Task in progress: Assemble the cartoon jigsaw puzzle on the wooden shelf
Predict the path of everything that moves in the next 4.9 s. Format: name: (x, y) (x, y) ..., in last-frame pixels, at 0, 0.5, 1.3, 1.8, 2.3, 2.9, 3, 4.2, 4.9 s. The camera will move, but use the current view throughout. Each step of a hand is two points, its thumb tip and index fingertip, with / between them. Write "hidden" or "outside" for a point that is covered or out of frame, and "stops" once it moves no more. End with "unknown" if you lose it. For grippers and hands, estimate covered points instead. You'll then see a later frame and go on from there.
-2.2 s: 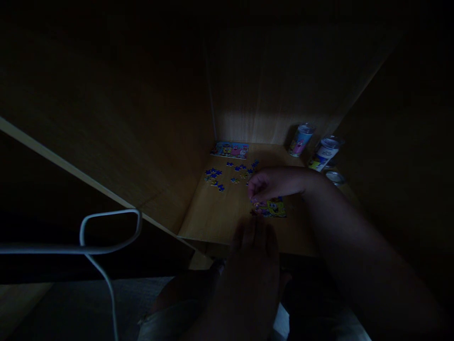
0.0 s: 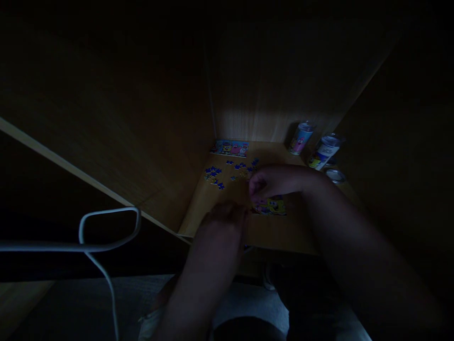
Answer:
small colourful jigsaw piece: (253, 201) (253, 209) stops
small blue jigsaw piece: hidden (250, 182) (250, 182) (250, 182) (245, 192) hidden hidden hidden hidden
left hand: (245, 222)/(253, 221) (242, 210)/(248, 209) (241, 210)/(245, 211) (226, 198)/(229, 197) (237, 201)/(241, 196) (240, 203)/(245, 198) (240, 203)/(243, 198) (237, 198)/(237, 199) (232, 199)/(233, 202)
right hand: (252, 207)/(254, 205) (259, 219)/(263, 207) (260, 214)/(261, 207) (255, 183)/(251, 182) (251, 184)/(244, 185) (268, 158)/(267, 159) (265, 161)/(263, 162) (297, 184)/(299, 188) (250, 184)/(248, 188)

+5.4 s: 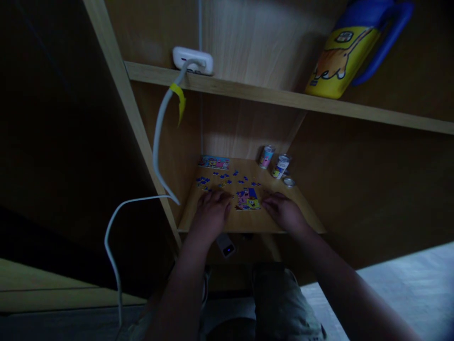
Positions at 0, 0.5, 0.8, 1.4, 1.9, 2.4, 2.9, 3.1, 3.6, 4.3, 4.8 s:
small pink jigsaw piece: hidden hidden hidden hidden hidden hidden (268, 195) (267, 196) (266, 198) (246, 194) (248, 200)
left hand: (229, 205)/(232, 200) (227, 205)/(230, 204) (226, 204)/(229, 204) (223, 202)/(229, 203) (228, 206)/(230, 206) (226, 205)/(228, 204) (248, 221)/(252, 214) (253, 223)/(257, 214) (262, 200)/(265, 198) (244, 195)/(247, 193) (246, 201)/(248, 198)
right hand: (265, 204)/(263, 205) (272, 199)/(267, 199) (276, 197)/(270, 197) (279, 199)/(273, 198) (268, 201)/(268, 204) (268, 202)/(267, 204) (270, 200)/(267, 199) (270, 201)/(266, 198) (269, 200)/(265, 198) (262, 199)/(260, 201) (264, 201)/(262, 202)

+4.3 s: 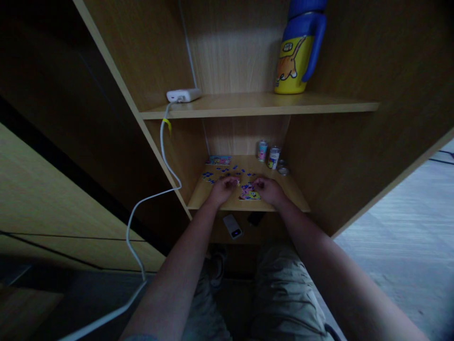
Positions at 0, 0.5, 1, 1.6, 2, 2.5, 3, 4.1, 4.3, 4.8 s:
small pink jigsaw piece: (238, 182) (240, 187) (242, 188) (241, 187) (240, 186) (241, 185) (241, 186) stops
left hand: (236, 183)/(239, 181) (239, 187)/(241, 185) (238, 188)/(245, 190) (240, 189)/(242, 188) (238, 186)/(242, 186) (238, 185)/(241, 185) (238, 187)/(243, 183) (244, 191)/(243, 192) stops

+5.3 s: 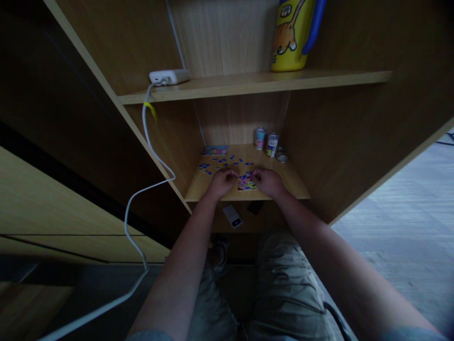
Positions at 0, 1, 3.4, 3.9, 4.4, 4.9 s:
left hand: (236, 177)/(239, 178) (241, 181)/(236, 181) (224, 175)/(226, 173) (233, 177)/(230, 178) stops
right hand: (253, 177)/(252, 178) (255, 173)/(254, 175) (258, 148)/(258, 156) (256, 149)/(255, 156) stops

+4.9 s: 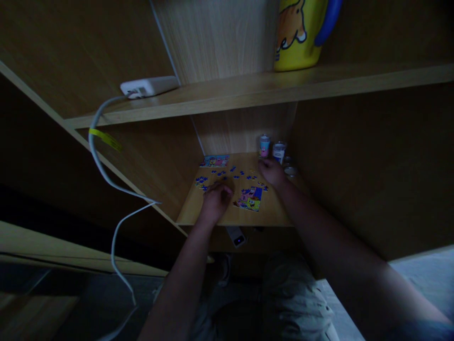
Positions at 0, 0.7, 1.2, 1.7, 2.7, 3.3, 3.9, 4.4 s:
small pink jigsaw piece: hidden hidden hidden hidden (230, 190) (238, 196) stops
left hand: (229, 194)/(231, 194) (226, 193)/(227, 191) (226, 193)/(230, 191) (229, 194)/(231, 191) (231, 192)/(233, 189) (238, 197)/(240, 196) stops

